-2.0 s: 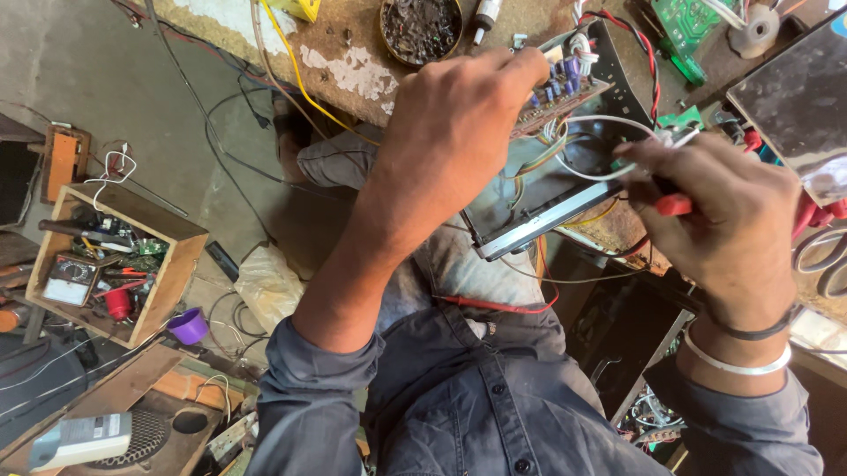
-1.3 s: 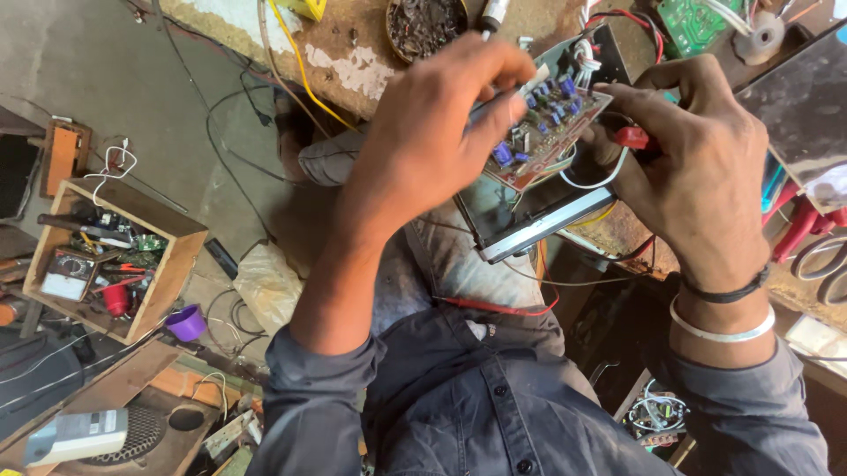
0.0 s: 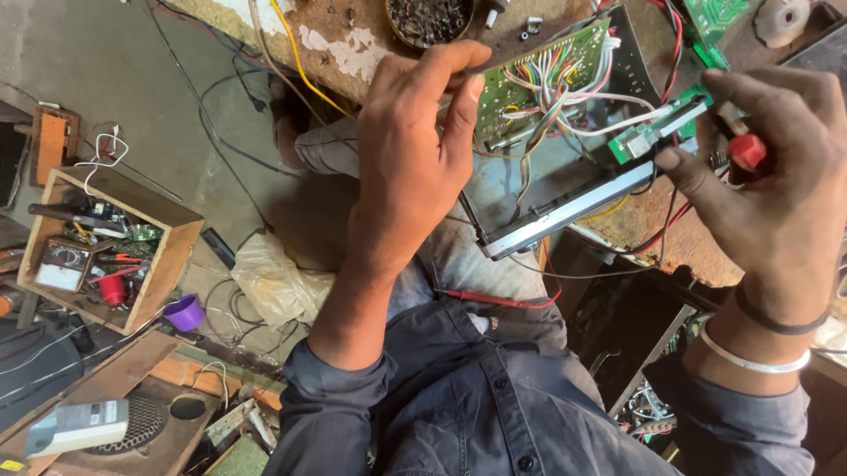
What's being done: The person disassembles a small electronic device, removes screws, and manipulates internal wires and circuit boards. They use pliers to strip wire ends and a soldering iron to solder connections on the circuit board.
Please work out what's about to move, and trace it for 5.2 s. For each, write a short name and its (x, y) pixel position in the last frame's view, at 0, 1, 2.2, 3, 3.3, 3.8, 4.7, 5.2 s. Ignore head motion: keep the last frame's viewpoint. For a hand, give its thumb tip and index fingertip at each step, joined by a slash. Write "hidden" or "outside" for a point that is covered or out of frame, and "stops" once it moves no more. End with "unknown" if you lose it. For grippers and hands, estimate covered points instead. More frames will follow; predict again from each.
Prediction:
open black metal device chassis: (562, 152) (578, 146) (594, 174) (602, 182) (589, 164) (582, 154) (585, 151) (579, 142)
circuit board with blue capacitors: (545, 82) (545, 87) (600, 154) (636, 169) (585, 110) (575, 100) stops
narrow green USB module board: (659, 128) (657, 141) (712, 202) (729, 195) (698, 176) (691, 206) (684, 213) (646, 205)
red-handled screwdriver: (744, 148) (774, 173) (766, 224) (777, 225) (785, 209) (792, 238) (785, 257) (749, 245)
left hand: (481, 79)/(484, 51) (530, 158)/(513, 136) (539, 302)/(446, 187) (558, 306)/(459, 196) (542, 271)/(464, 166) (530, 272)/(457, 168) (530, 219)/(522, 203) (533, 225)/(531, 209)
right hand: (659, 161)/(719, 97) (682, 154)/(718, 127) (707, 216)/(737, 202) (728, 215)/(742, 171) (733, 193)/(755, 176) (731, 213)/(751, 208) (727, 226)/(747, 219) (681, 214)/(704, 213)

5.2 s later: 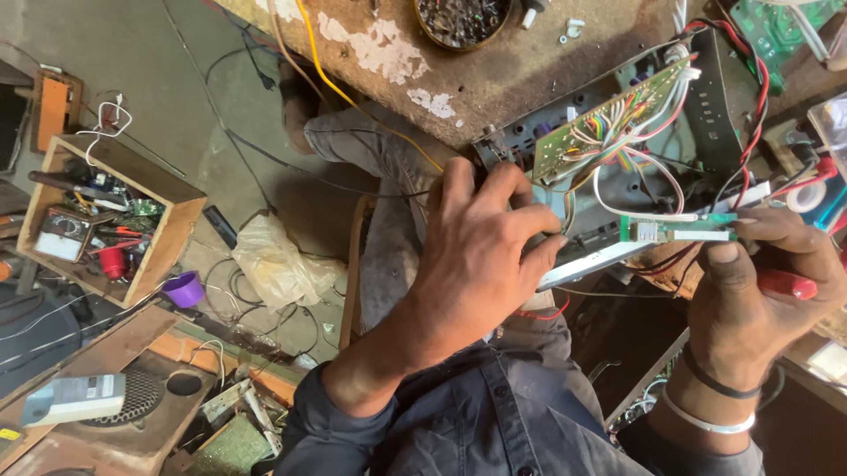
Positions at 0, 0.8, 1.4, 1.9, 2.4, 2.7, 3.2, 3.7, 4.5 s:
open black metal device chassis: (615, 159) (633, 164) (626, 159) (623, 156) (605, 161) (594, 164) (601, 169) stops
circuit board with blue capacitors: (611, 122) (611, 122) (611, 122) (611, 122) (611, 122) (611, 122) (611, 122) (634, 101) (623, 99)
narrow green USB module board: (678, 229) (664, 231) (655, 226) (660, 224) (640, 228) (637, 232) (639, 254) (586, 263) (600, 259)
red-handled screwdriver: (786, 283) (778, 285) (763, 280) (769, 281) (748, 282) (748, 284) (755, 301) (706, 321) (715, 170)
left hand: (557, 242)/(556, 225) (550, 234)/(546, 219) (554, 239)/(554, 144) (551, 207)/(551, 194) (563, 242)/(547, 204) (558, 227)/(546, 213) (569, 200)/(557, 170) (636, 163)/(617, 66) (635, 122)/(606, 69)
right hand: (716, 243)/(739, 242) (708, 242)/(731, 239) (697, 238)/(720, 233) (697, 237)/(722, 232) (682, 246)/(709, 233) (684, 249)/(707, 239) (685, 265)/(711, 259) (637, 289)/(660, 265) (706, 182)/(709, 148)

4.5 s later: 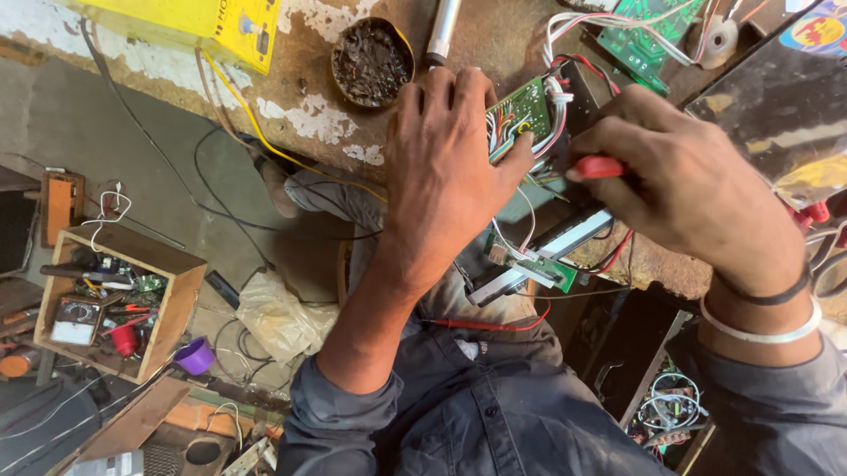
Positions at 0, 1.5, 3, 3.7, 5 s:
circuit board with blue capacitors: (510, 122) (485, 142) (496, 168) (487, 131) (503, 170)
red-handled screwdriver: (596, 168) (621, 177) (632, 169) (657, 146) (687, 154)
thin red wire: hidden (539, 177) (556, 193) (577, 160) hidden
left hand: (525, 138)/(485, 101) (451, 185)/(429, 154) (475, 212)/(445, 178) (439, 164)/(378, 92) (497, 210)/(407, 124)
right hand: (592, 179)/(585, 150) (560, 162)/(576, 159) (569, 176)/(582, 164) (592, 141)/(619, 140) (619, 155)/(650, 150)

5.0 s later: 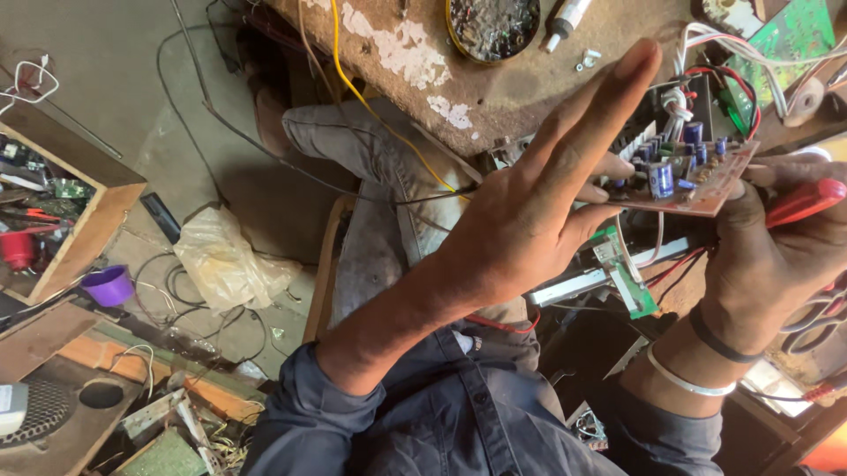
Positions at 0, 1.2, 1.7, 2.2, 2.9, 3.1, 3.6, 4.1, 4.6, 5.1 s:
circuit board with blue capacitors: (675, 175) (691, 193) (683, 129) (680, 145) (657, 150) (662, 153) (655, 158) (670, 160) (645, 145) (645, 145)
red-handled screwdriver: (801, 202) (836, 196) (824, 220) (821, 210) (818, 195) (817, 193) (816, 190) (815, 220) (824, 219) (836, 247)
thin red wire: hidden (738, 208) (749, 213) (758, 203) (744, 182) (742, 181) (737, 182) (709, 217) (723, 205) (715, 166)
left hand: (613, 212)/(611, 91) (607, 224)/(666, 180) (618, 179)/(572, 55) (623, 169)/(580, 76) (626, 168)/(629, 120) (635, 169)/(638, 123) (614, 187)/(624, 131) (595, 183)/(638, 115) (703, 232)/(723, 192) (715, 171)/(715, 153)
right hand: (725, 185)/(757, 189) (769, 184)/(791, 188) (783, 200)/(772, 197) (790, 201)/(762, 206) (781, 180)/(741, 189) (775, 185)/(739, 194) (768, 183)/(740, 197) (737, 194)/(766, 200) (751, 182)/(774, 185) (796, 236)/outside

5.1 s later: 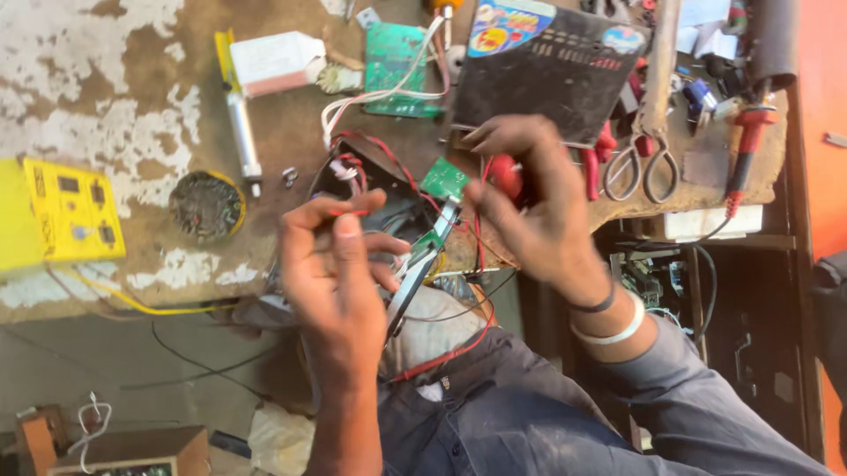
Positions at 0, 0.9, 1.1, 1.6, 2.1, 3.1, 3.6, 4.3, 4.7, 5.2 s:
red-handled cutting pliers: hidden hidden hidden (536, 210) (412, 211) (393, 214) (394, 210) (441, 221) (467, 227) (438, 205)
thin red wire: (355, 213) (378, 200) (377, 200) (380, 206) (372, 203) (360, 201) (363, 195) (368, 192) (357, 180) (365, 214)
thin black wire: hidden hidden hidden hidden hidden hidden hidden hidden (409, 227) (395, 214)
left hand: (353, 218)/(349, 205) (381, 212)/(364, 210) (383, 212)/(367, 208) (382, 218)/(370, 214) (371, 218)/(368, 206) (370, 214)/(356, 211) (369, 209)/(366, 218) (370, 208)/(365, 204) (367, 205)/(361, 185) (389, 225)/(364, 196)
right hand: (477, 189)/(495, 157) (566, 89)/(582, 41) (547, 100)/(562, 56) (462, 193)/(456, 152) (406, 223)/(380, 148) (385, 230)/(344, 162) (382, 221)/(350, 171) (461, 140)/(447, 87) (413, 238)/(428, 204) (394, 201)/(395, 188)

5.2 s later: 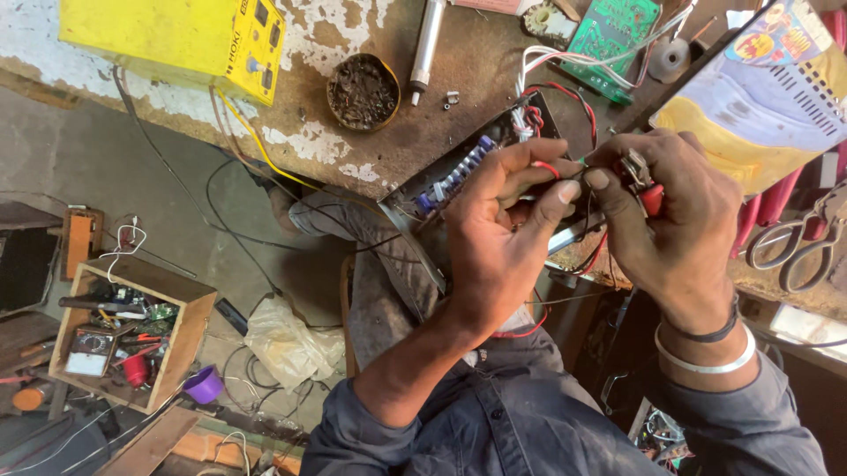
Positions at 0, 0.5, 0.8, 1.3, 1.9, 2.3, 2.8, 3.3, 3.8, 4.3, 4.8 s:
red-handled cutting pliers: (644, 188) (613, 176) (612, 173) (608, 170) (694, 182) (745, 189) (696, 227) (638, 190) (625, 186) (615, 188) hidden
thin red wire: (547, 167) (545, 166) (552, 172) (544, 174) (555, 183) (552, 151) (552, 165) (550, 173) (555, 174) (567, 185) (572, 177)
thin black wire: (584, 178) (585, 155) (585, 152) (587, 150) (589, 138) (591, 129) (598, 154) (596, 157) (595, 156) (590, 156) hidden
left hand: (567, 187)/(555, 149) (566, 172)/(548, 138) (572, 170)/(555, 144) (592, 174)/(575, 166) (600, 154)/(575, 172) (577, 156)/(579, 137) (575, 168)/(583, 160) (575, 170)/(581, 161) (581, 170)/(585, 160) (602, 169)/(579, 176) (596, 174)/(588, 171)
right hand: (592, 166)/(606, 152) (608, 185)/(586, 112) (609, 189)/(586, 113) (602, 177)/(591, 132) (630, 173)/(621, 125) (728, 209)/(728, 150) (675, 218)/(686, 181) (625, 194)/(623, 132) (611, 186)/(608, 139) (602, 180)/(605, 139) (766, 163)/(759, 163)

